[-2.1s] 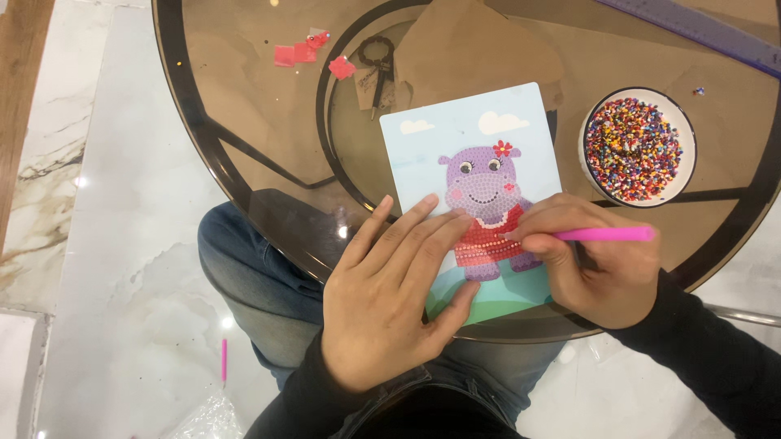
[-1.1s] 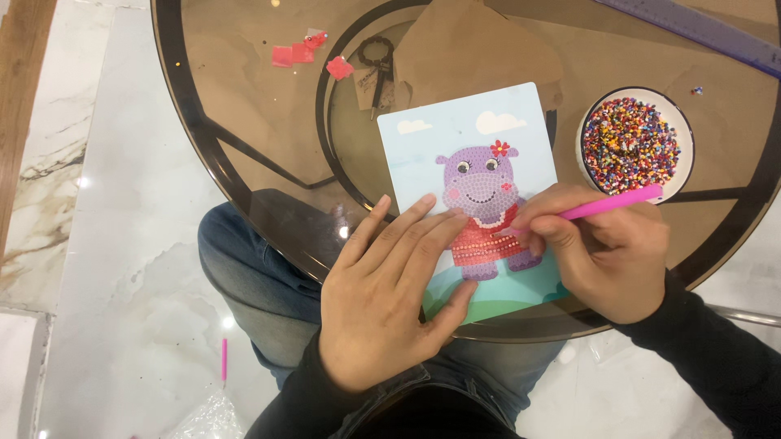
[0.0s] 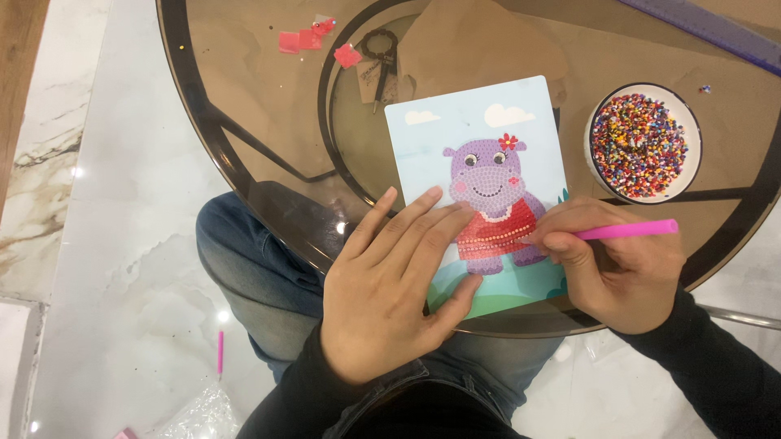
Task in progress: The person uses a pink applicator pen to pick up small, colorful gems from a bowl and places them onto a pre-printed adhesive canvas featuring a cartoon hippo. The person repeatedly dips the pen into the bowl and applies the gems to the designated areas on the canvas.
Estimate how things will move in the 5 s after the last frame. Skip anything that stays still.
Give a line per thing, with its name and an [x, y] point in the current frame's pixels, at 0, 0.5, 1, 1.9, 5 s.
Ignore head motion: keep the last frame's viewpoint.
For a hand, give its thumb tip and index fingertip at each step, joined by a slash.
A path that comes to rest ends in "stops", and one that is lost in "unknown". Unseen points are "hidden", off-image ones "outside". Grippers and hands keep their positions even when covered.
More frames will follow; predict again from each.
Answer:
pink applicator pen: [608, 232] [608, 234] [609, 233] [594, 241] outside
left hand: [477, 266]/[470, 216] [481, 262]/[471, 212] [483, 264]/[473, 213] [489, 271]/[488, 222] [275, 373]/[272, 380]
right hand: [554, 229]/[540, 240] [549, 231]/[541, 239] [555, 232]/[543, 239] [549, 237]/[538, 256] outside/[729, 165]

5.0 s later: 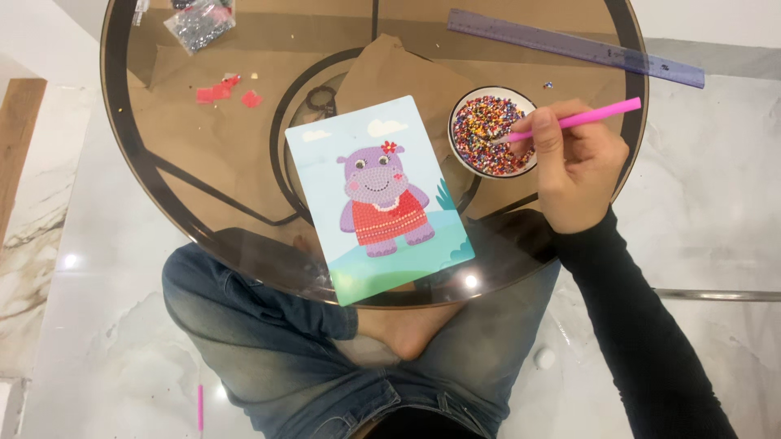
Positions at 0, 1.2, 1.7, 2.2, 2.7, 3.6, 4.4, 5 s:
pink applicator pen: [574, 121] [565, 110] [574, 114] [574, 119] [577, 122] [567, 123] [543, 130] [448, 146]
left hand: [253, 419]/[252, 428] [244, 235]/[242, 204] [296, 179]/[293, 150] [284, 179]/[293, 163] [281, 181]/[291, 167] [279, 184]/[289, 169] [364, 230]/[344, 179] [369, 232]/[342, 183]
right hand: [544, 110]/[522, 129] [536, 102]/[517, 122] [541, 108]/[527, 131] [542, 109]/[530, 137] [542, 113]/[539, 141] [533, 114]/[528, 139] [500, 128]/[491, 127] [412, 156]/[410, 169]

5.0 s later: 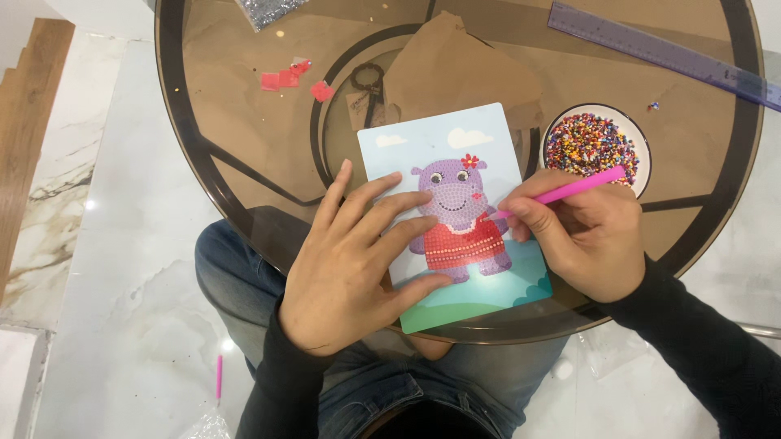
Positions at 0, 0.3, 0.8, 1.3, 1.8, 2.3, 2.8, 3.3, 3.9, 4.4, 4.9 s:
pink applicator pen: [561, 193] [591, 191] [768, 168] [765, 168] [762, 170] [762, 154] [741, 153] [726, 155] [712, 156] [753, 150] [611, 216]
left hand: [456, 280]/[431, 221] [455, 278]/[429, 221] [458, 289]/[434, 221] [456, 284]/[436, 218] [450, 274]/[434, 218] [415, 238]/[432, 210] [415, 235]/[432, 207] [416, 234]/[432, 206] [417, 236]/[430, 208] [418, 243]/[430, 218] [452, 293]/[428, 216]
right hand: [514, 197]/[505, 208] [543, 190]/[529, 203] [726, 147]/[705, 170] [724, 148]/[700, 169] [718, 149]/[694, 170] [723, 132]/[695, 154] [698, 137]/[677, 162] [683, 141]/[666, 164] [666, 143]/[650, 167] [709, 135]/[681, 155] [558, 213]/[540, 222]

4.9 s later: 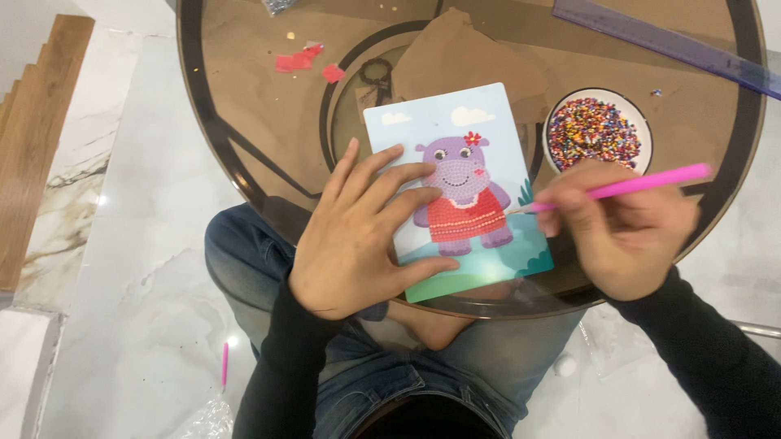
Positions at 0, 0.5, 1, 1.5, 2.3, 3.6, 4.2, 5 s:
pink applicator pen: [613, 190] [542, 203] [538, 206] [540, 208] [531, 217] [726, 137] [731, 140] [714, 147]
left hand: [457, 268]/[435, 192] [457, 267]/[433, 191] [458, 267]/[433, 191] [458, 267]/[433, 191] [459, 265]/[436, 191] [441, 222]/[445, 191] [437, 217]/[442, 189] [437, 216]/[441, 190]
right hand: [560, 187]/[544, 199] [498, 210]/[495, 220] [493, 211]/[495, 220] [496, 213]/[492, 220] [492, 219]/[486, 228] [676, 122]/[658, 145] [683, 128]/[660, 158] [659, 138]/[643, 161]

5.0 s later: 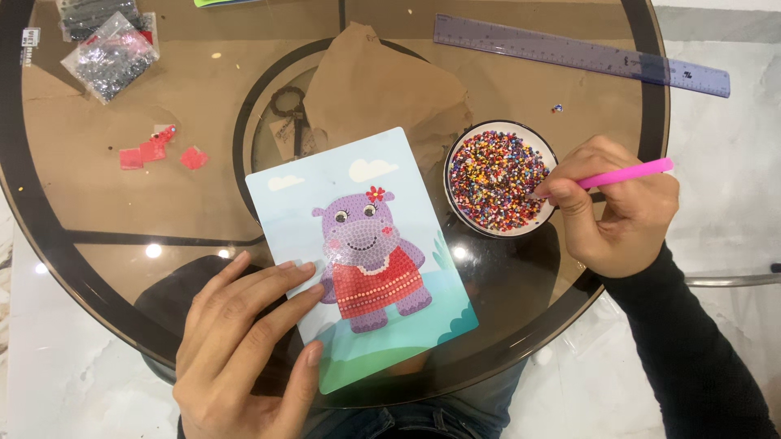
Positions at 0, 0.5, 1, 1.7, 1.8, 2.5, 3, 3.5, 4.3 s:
pink applicator pen: [608, 178] [609, 170] [618, 170] [607, 176] [608, 175] [609, 172] [625, 170] stops
right hand: [552, 175]/[545, 194] [559, 166]/[551, 191] [568, 164]/[557, 194] [552, 174]/[545, 191] [554, 172]/[546, 191] [559, 168]/[550, 188] [577, 162]/[565, 192] [578, 167]/[570, 200] [578, 166]/[568, 194]

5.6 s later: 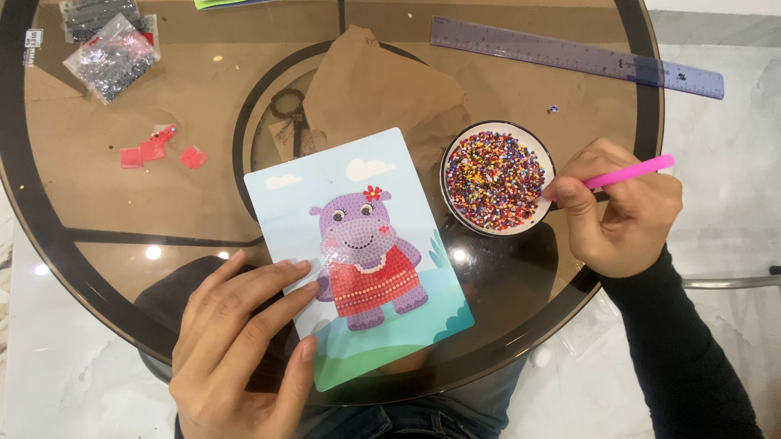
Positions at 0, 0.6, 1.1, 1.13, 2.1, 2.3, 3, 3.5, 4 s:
pink applicator pen: [613, 178] [617, 183] [613, 181] [613, 183] [600, 181] [602, 176] [603, 174] [612, 171] [599, 216]
left hand: [309, 330]/[315, 290] [309, 330]/[314, 290] [310, 328]/[315, 290] [311, 328]/[316, 290] [310, 329]/[316, 290] [309, 330]/[315, 290] [302, 335]/[314, 298] [299, 335]/[309, 299] [348, 340]/[313, 282]
right hand: [562, 171]/[556, 196] [566, 173]/[553, 194] [560, 174]/[549, 195] [560, 175]/[548, 196] [547, 174]/[543, 189] [550, 172]/[541, 187] [550, 171]/[544, 189] [566, 164]/[552, 189] [574, 214]/[548, 201]

